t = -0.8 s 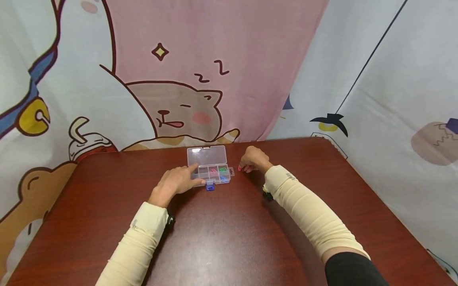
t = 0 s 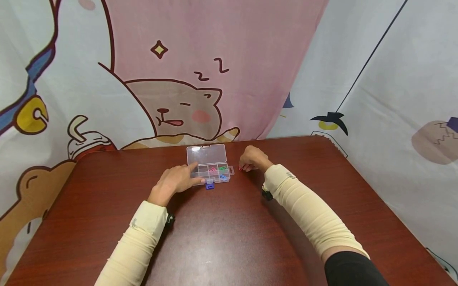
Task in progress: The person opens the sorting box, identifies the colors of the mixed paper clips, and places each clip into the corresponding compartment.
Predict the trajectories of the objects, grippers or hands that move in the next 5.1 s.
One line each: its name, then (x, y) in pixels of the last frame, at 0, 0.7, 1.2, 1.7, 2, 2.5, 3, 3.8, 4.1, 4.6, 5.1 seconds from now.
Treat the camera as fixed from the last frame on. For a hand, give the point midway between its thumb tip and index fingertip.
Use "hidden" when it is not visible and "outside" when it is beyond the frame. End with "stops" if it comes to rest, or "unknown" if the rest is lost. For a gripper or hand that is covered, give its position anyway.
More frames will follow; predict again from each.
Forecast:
pink paper clip: (239, 168) (233, 163) (215, 163) (215, 164) hidden hidden hidden hidden hidden hidden hidden
pink paper clip: hidden (240, 168) (240, 168) (240, 168) (240, 168) (240, 168) (240, 168) (238, 167) (230, 162) (214, 165) hidden
right hand: (247, 168) (236, 161) (219, 161) (218, 162) (219, 161) (226, 159) (244, 163) (244, 168) (234, 162) (219, 164) (228, 153)

